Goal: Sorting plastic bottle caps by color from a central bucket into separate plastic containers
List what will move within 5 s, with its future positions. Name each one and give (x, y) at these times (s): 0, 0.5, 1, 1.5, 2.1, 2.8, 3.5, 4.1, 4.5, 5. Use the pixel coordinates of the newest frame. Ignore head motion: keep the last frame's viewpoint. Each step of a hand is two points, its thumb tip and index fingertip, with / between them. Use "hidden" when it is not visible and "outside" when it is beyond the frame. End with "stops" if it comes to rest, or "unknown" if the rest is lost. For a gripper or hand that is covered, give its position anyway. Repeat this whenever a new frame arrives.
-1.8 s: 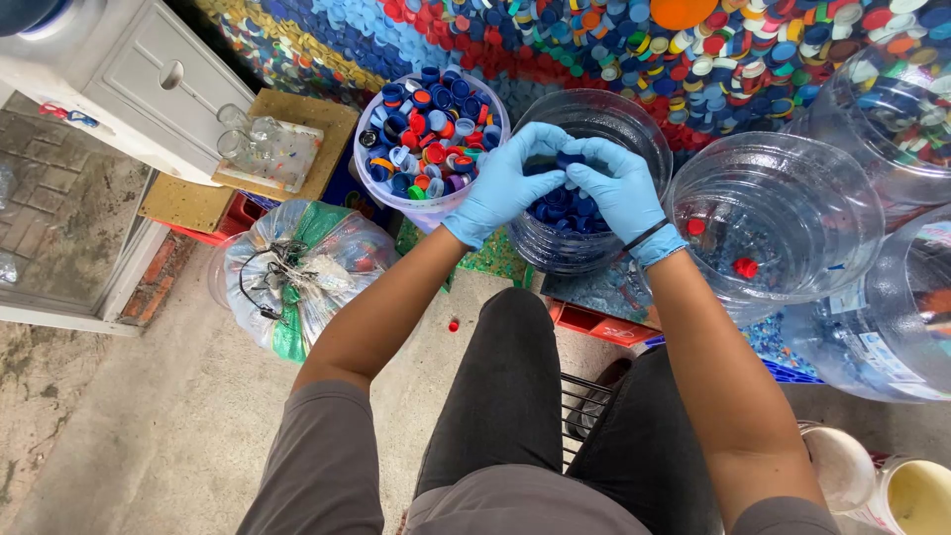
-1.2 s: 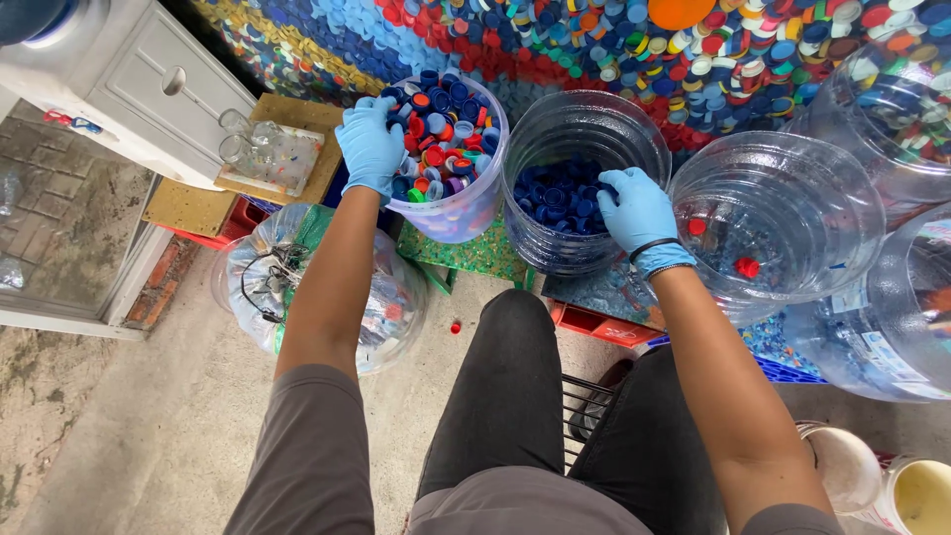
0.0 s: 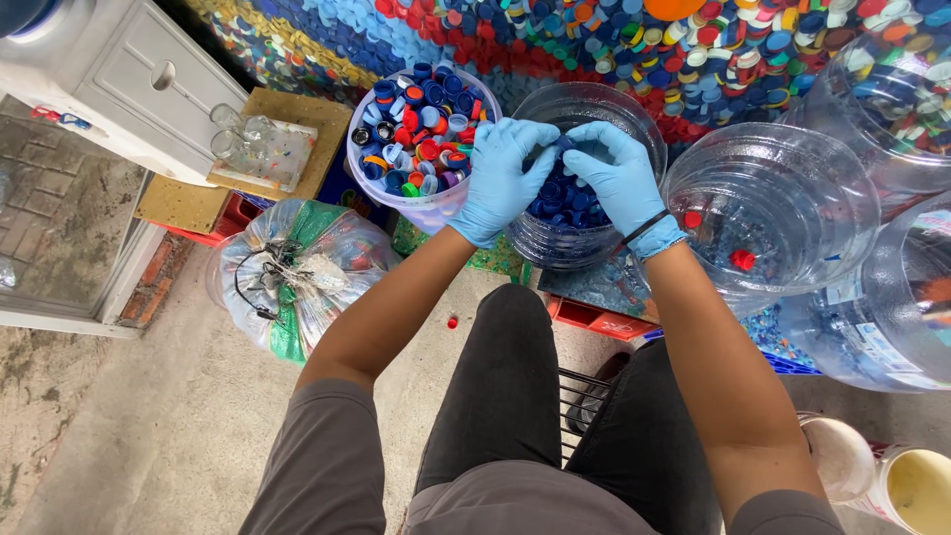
dark blue bottle cap: (565, 144) (605, 176) (604, 180) hidden hidden hidden hidden hidden hidden hidden
dark blue bottle cap: hidden hidden hidden hidden (565, 159) (601, 182) (602, 182) hidden hidden hidden
dark blue bottle cap: hidden hidden hidden hidden hidden hidden hidden (456, 149) (554, 166) hidden
left hand: (555, 152)/(558, 138) (398, 152)/(396, 142) (376, 174)/(370, 175) (414, 156)/(416, 155) (514, 163)/(519, 155) (363, 160)/(357, 148) (372, 149)/(360, 150) (489, 145)/(477, 145) (546, 162)/(541, 156) (430, 112)/(421, 104)
right hand: (565, 151)/(567, 130) (601, 184)/(605, 158) (597, 181)/(603, 161) (556, 180)/(563, 155) (557, 172)/(553, 136) (595, 184)/(596, 162) (593, 183)/(597, 163) (536, 189)/(545, 143) (547, 180)/(553, 145) (587, 183)/(592, 159)

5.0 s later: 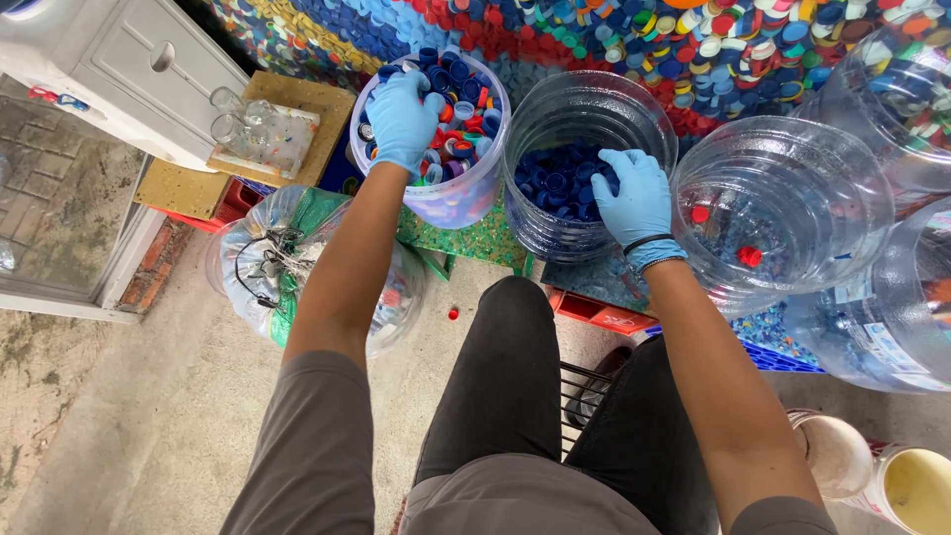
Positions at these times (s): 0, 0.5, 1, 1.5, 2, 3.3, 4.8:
dark blue bottle cap: hidden hidden hidden hidden (543, 152) (604, 184) (606, 176)
left hand: (436, 98)/(426, 90) (430, 80)/(409, 71) (428, 76)/(435, 62) (459, 65)/(454, 68) (532, 156)/(532, 145) (459, 96)/(452, 75) (390, 84)/(389, 84)
right hand: (596, 175)/(601, 150) (595, 177)/(599, 152) (593, 179)/(599, 152) (582, 169)/(588, 140) (545, 156)/(546, 133) (591, 183)/(599, 158) (596, 177)/(602, 157)

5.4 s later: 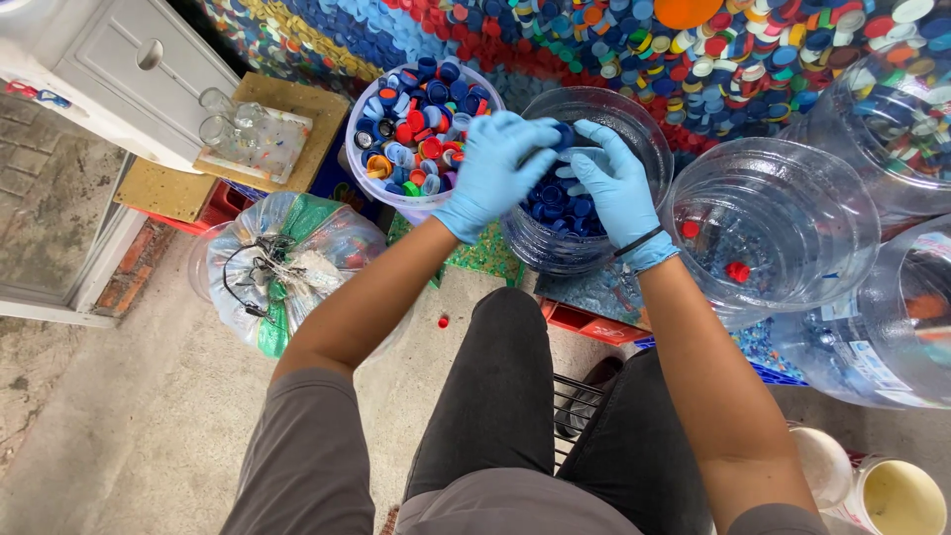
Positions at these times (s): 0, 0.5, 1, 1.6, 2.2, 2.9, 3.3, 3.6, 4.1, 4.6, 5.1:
dark blue bottle cap: (562, 135) (612, 180) (602, 195) hidden hidden hidden hidden hidden hidden hidden hidden
dark blue bottle cap: hidden hidden hidden hidden hidden hidden hidden (534, 183) (606, 178) hidden hidden
left hand: (552, 154)/(559, 139) (499, 163)/(507, 149) (403, 179)/(392, 179) (509, 170)/(511, 164) (399, 175)/(397, 173) (404, 183)/(395, 168) (432, 153)/(423, 140) (541, 173)/(537, 159) (449, 155)/(452, 138) (447, 145)/(447, 131) (401, 142)/(411, 127)
right hand: (576, 154)/(579, 126) (590, 188)/(598, 158) (592, 195)/(596, 177) (508, 202)/(518, 148) (602, 186)/(606, 158) (600, 190)/(606, 169) (563, 189)/(571, 156) (520, 190)/(526, 168) (602, 185)/(601, 161) (589, 192)/(592, 168) (585, 194)/(588, 173)

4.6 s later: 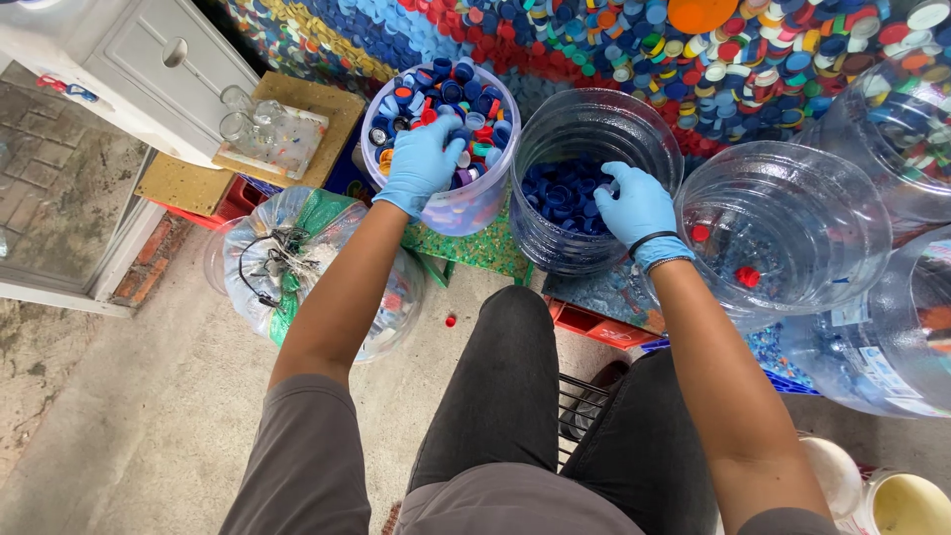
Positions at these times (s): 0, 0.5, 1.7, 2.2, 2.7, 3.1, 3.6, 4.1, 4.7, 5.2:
left hand: (460, 142)/(461, 128) (416, 139)/(426, 124) (489, 160)/(484, 138) (507, 165)/(509, 160) (419, 94)/(423, 68) (425, 94)/(427, 73) (445, 85)/(429, 91) (442, 83)/(431, 88) (561, 148)/(565, 142) (550, 167)/(553, 164)
right hand: (599, 191)/(603, 167) (595, 192)/(599, 172) (562, 178)/(569, 158) (572, 177)/(575, 141) (602, 188)/(601, 172) (599, 189)/(601, 172) (599, 188)/(601, 169) (597, 188)/(603, 169) (563, 163)/(574, 120) (568, 199)/(576, 148)

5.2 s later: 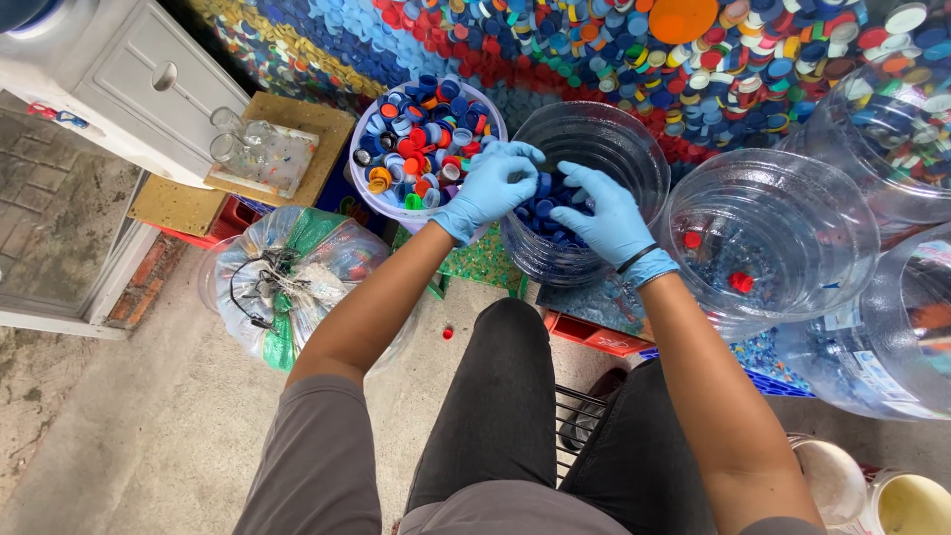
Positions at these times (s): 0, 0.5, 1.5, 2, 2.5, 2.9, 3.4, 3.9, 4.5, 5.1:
dark blue bottle cap: hidden hidden hidden hidden hidden hidden hidden hidden (520, 163) (518, 200)
left hand: (536, 184)/(538, 181) (493, 151)/(499, 144) (462, 139)/(441, 120) (548, 211)/(544, 190) (436, 153)/(433, 137) (473, 119)/(450, 117) (462, 119)/(449, 105) (491, 147)/(479, 139) (521, 174)/(514, 157) (525, 212)/(516, 187)
right hand: (554, 215)/(560, 164) (569, 209)/(564, 173) (568, 205)/(572, 174) (543, 193)/(549, 169) (601, 207)/(602, 172) (592, 203)/(597, 182) (590, 202)/(598, 182) (537, 187)/(543, 153) (532, 165)/(538, 145) (572, 203)/(576, 182)

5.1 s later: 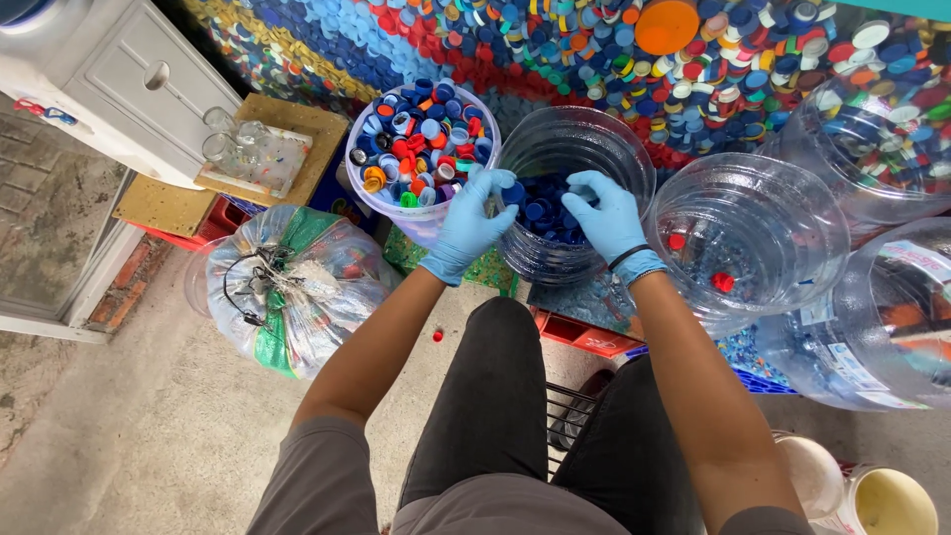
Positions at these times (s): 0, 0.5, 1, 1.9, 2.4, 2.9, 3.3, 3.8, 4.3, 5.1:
dark blue bottle cap: (513, 193) (530, 215) hidden hidden hidden hidden hidden hidden hidden hidden
left hand: (519, 204)/(512, 180) (537, 222)/(542, 202) (463, 193)/(458, 176) (446, 196)/(440, 193) (438, 196)/(428, 188) (473, 197)/(459, 182) (520, 213)/(512, 193) (452, 113)/(435, 96) (445, 124)/(437, 103) (552, 207)/(539, 192)
right hand: (564, 198)/(568, 178) (528, 218)/(533, 191) (571, 210)/(577, 181) (567, 211)/(574, 189) (567, 211)/(574, 189) (532, 198)/(543, 184) (506, 205)/(507, 185) (577, 203)/(584, 178) (573, 201)/(581, 183) (539, 178)/(538, 162)

